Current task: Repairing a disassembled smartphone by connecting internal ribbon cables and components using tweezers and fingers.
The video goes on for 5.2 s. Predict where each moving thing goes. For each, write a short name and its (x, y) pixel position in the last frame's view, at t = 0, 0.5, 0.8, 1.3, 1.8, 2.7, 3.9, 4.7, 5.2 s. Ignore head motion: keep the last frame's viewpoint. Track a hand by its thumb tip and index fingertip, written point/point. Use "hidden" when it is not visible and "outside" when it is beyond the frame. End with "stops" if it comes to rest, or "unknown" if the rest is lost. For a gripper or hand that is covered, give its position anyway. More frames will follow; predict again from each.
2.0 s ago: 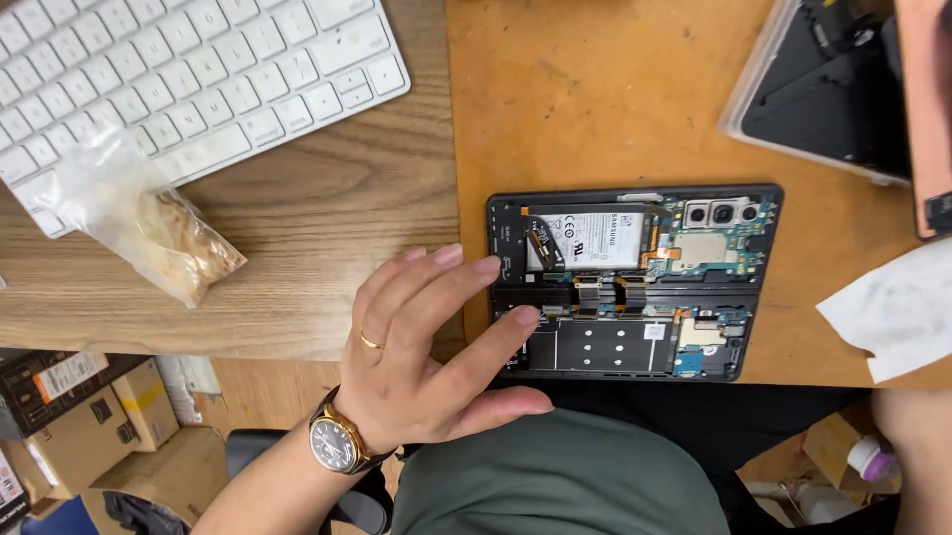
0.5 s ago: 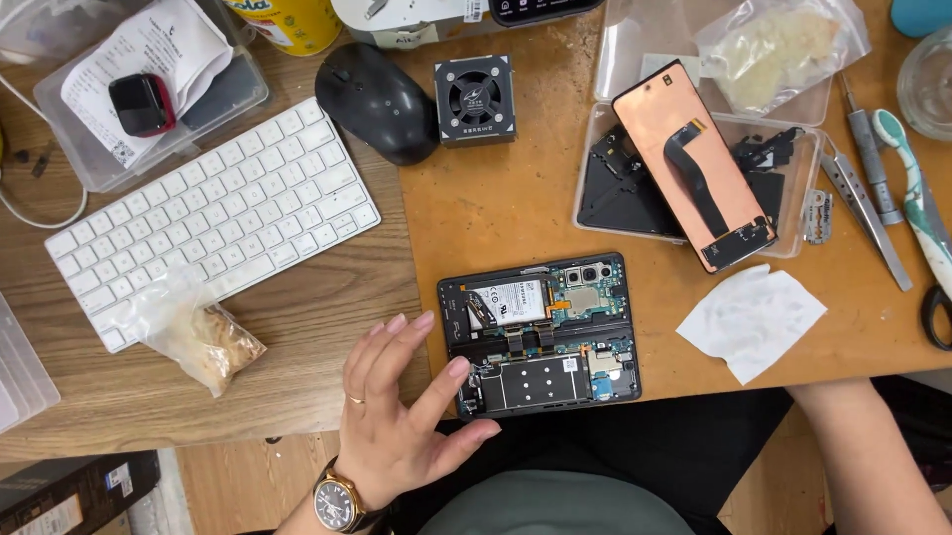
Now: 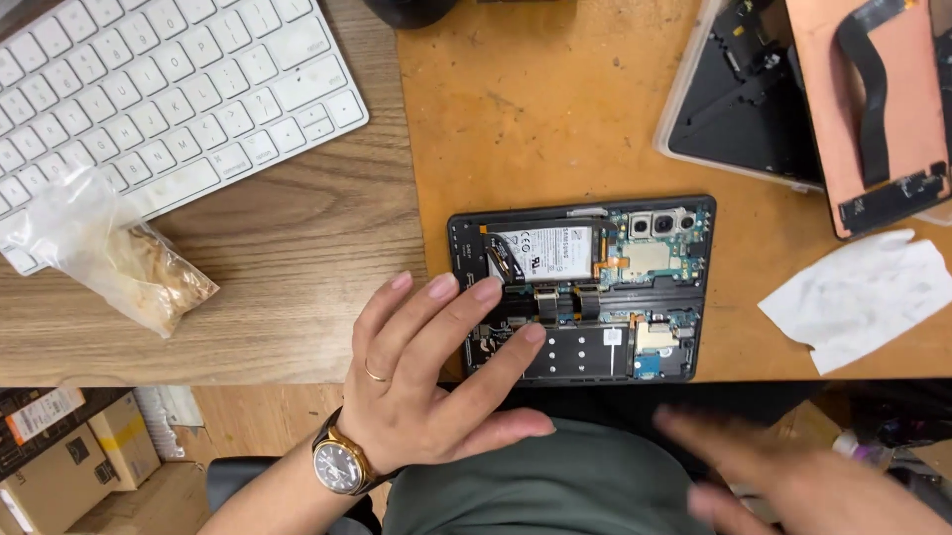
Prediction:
long black ribbon cable with orange ends: (573, 221) (573, 221) (573, 221) (573, 221) (573, 221) (568, 232) (559, 229) (558, 232) (530, 218)
left hand: (552, 436)/(536, 331) (503, 409)/(486, 267) (500, 390)/(480, 250) (503, 398)/(486, 252) (502, 400)/(482, 255) (494, 390)/(467, 238) (490, 402)/(461, 241) (478, 403)/(452, 245) (378, 386)/(389, 241)
right hand: (717, 458)/(703, 398) (651, 314)/(645, 284) (610, 308)/(614, 303) (616, 294)/(608, 303) (613, 299)/(612, 315) (597, 254)/(598, 253) (587, 281)/(587, 266) (582, 279)/(585, 278) (622, 314)/(642, 281)

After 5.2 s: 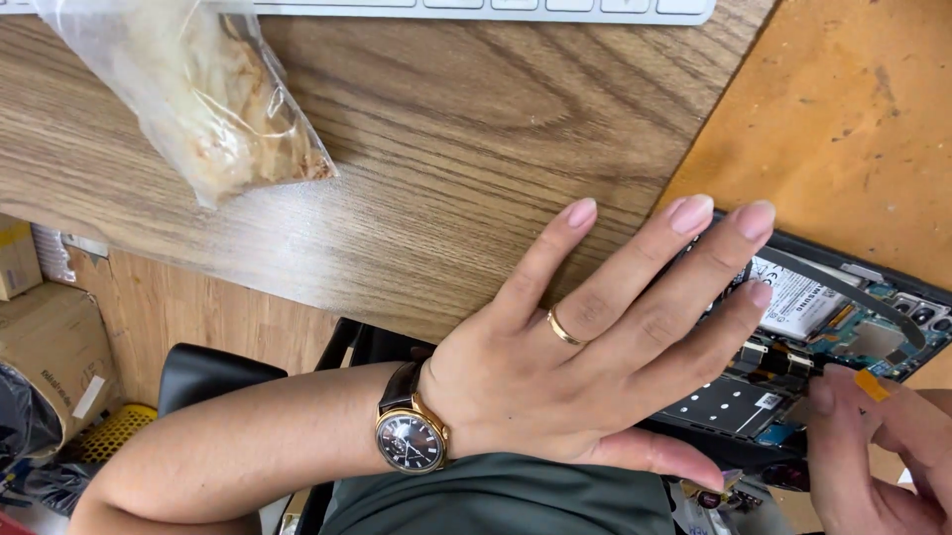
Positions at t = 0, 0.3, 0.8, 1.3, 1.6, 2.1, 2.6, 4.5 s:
left hand: (737, 517)/(759, 280) (738, 524)/(740, 289) (697, 515)/(755, 330) (668, 472)/(670, 340) (633, 481)/(614, 340) (572, 366)/(614, 279) (645, 390)/(611, 266) (649, 521)/(669, 361)
right hand: (808, 398)/(837, 369) (804, 415)/(813, 379) (827, 439)/(821, 380) (807, 418)/(734, 337) (787, 358)/(726, 326) (754, 362)/(709, 322) (738, 358)/(732, 344) unknown

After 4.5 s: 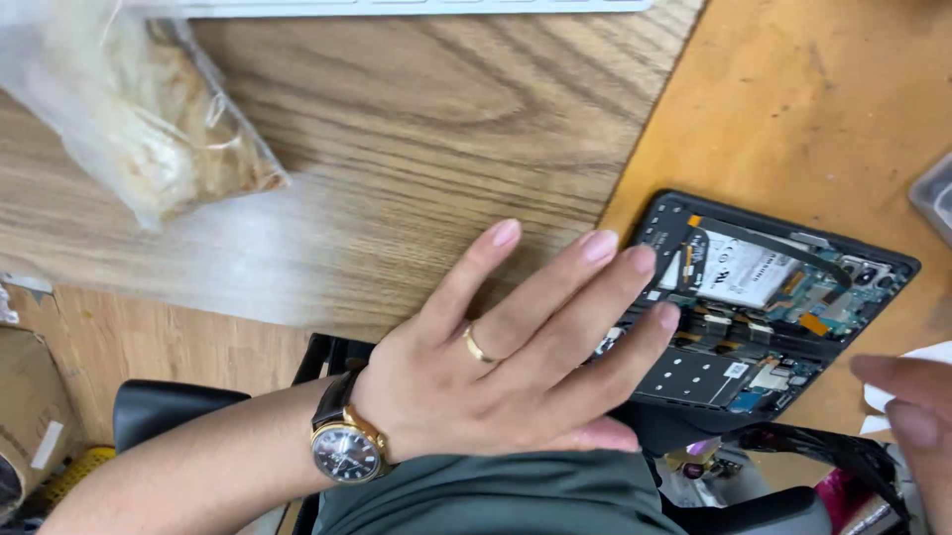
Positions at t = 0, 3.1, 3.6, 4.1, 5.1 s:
metal tweezers: hidden hidden hidden (821, 483) (879, 424)
short black hinge flex cable: (759, 334) (759, 334) (759, 334) (759, 334) (740, 359)
left hand: (647, 472)/(652, 310) (808, 487)/(745, 486) (847, 500)/(775, 429) (865, 478)/(775, 459) (823, 449)/(757, 465)

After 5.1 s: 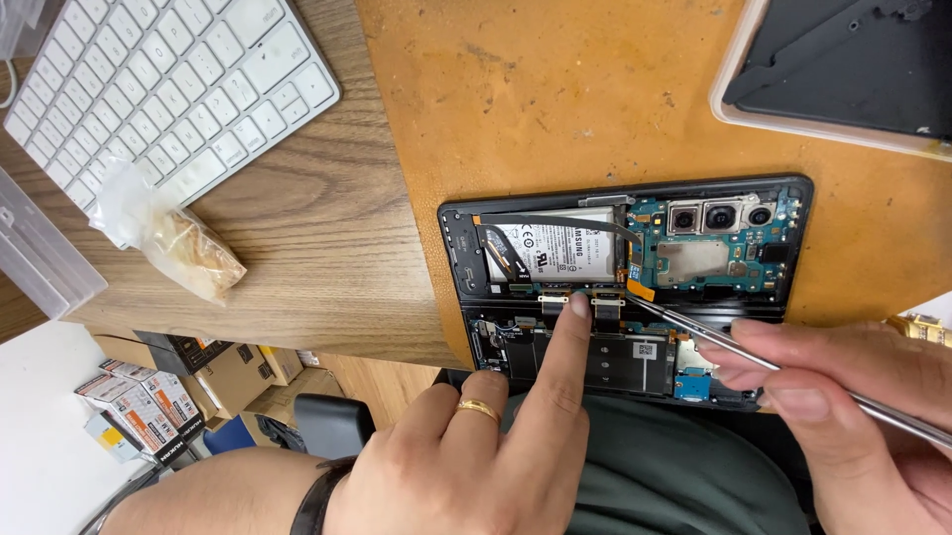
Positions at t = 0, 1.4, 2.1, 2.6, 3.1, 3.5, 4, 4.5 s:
metal tweezers: (803, 377) (782, 387) (779, 379) (838, 384) (832, 366) (883, 361) (877, 371) (801, 375)
short black hinge flex cable: (607, 312) (586, 337) (566, 332) stops
left hand: (559, 400)/(531, 425) (569, 453)/(491, 452) (535, 432)/(463, 439) (481, 443)/(421, 422) (415, 408)/(411, 375) (375, 394)/(400, 357) (372, 386)/(411, 319) (409, 382)/(437, 311)
right hand: (790, 363)/(737, 330) (855, 405)/(784, 357) (837, 385)/(785, 343) (870, 418)/(816, 371) (817, 343)/(826, 373) (904, 352)/(892, 390) (899, 360)/(855, 377) (856, 426)/(831, 336)

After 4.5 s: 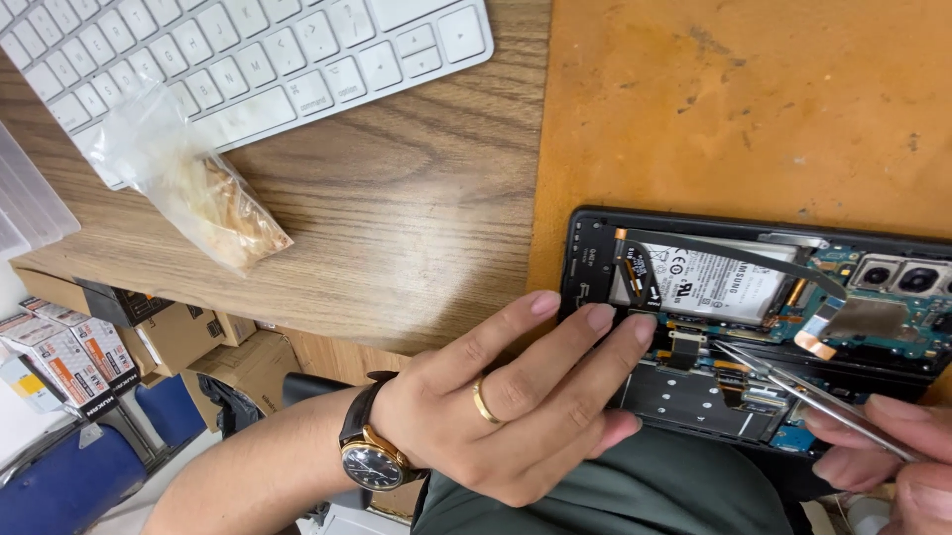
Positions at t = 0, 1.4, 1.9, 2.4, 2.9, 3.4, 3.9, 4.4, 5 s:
metal tweezers: (848, 418) (822, 427) (828, 423) (830, 424) (831, 418) (840, 412) (853, 411) (850, 403) (855, 400)
left hand: (631, 439)/(633, 352) (639, 411)/(605, 404) (637, 411)/(602, 402) (635, 418)/(599, 405) (627, 409)/(594, 402) (638, 409)/(598, 405) (646, 410)/(605, 406) stops
right hand: (904, 473)/(880, 385) (874, 455)/(816, 395) (895, 450)/(817, 395) (891, 450)/(818, 397) (901, 433)/(830, 390) (921, 427)/(829, 386) (951, 439)/(852, 389) (944, 419)/(850, 386) (943, 411)/(840, 377)

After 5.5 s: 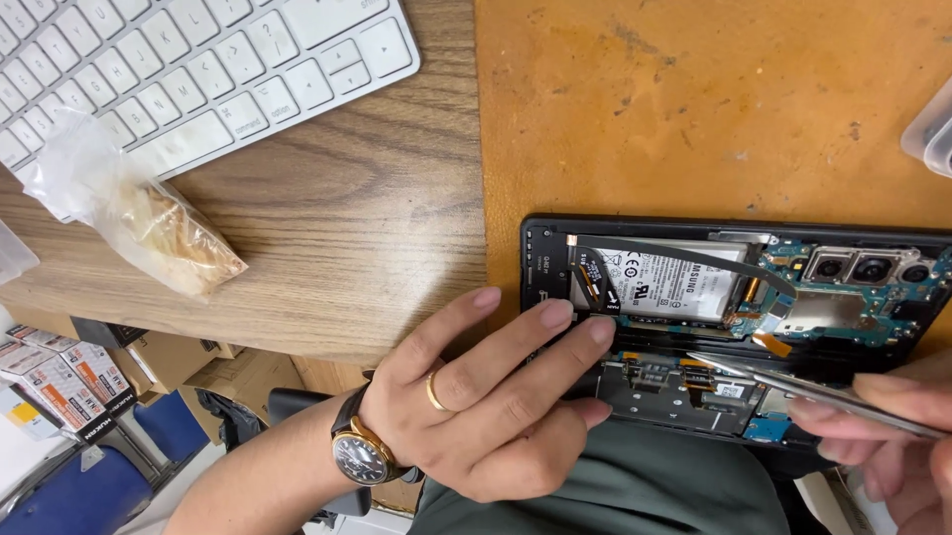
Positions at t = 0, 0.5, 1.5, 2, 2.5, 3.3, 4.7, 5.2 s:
metal tweezers: (877, 425) (892, 433) (856, 505) (902, 505) (895, 486) outside outside outside
short black hinge flex cable: (698, 382) (698, 382) (683, 396) (698, 386) stops
short black hinge flex cable: (647, 377) (622, 362) (630, 392) hidden hidden hidden hidden hidden
left hand: (603, 418)/(566, 414) (604, 376)/(621, 379) (613, 461)/(653, 414) (652, 518)/(645, 414) (645, 502)/(636, 398) outside outside/(735, 526) outside/(735, 532)

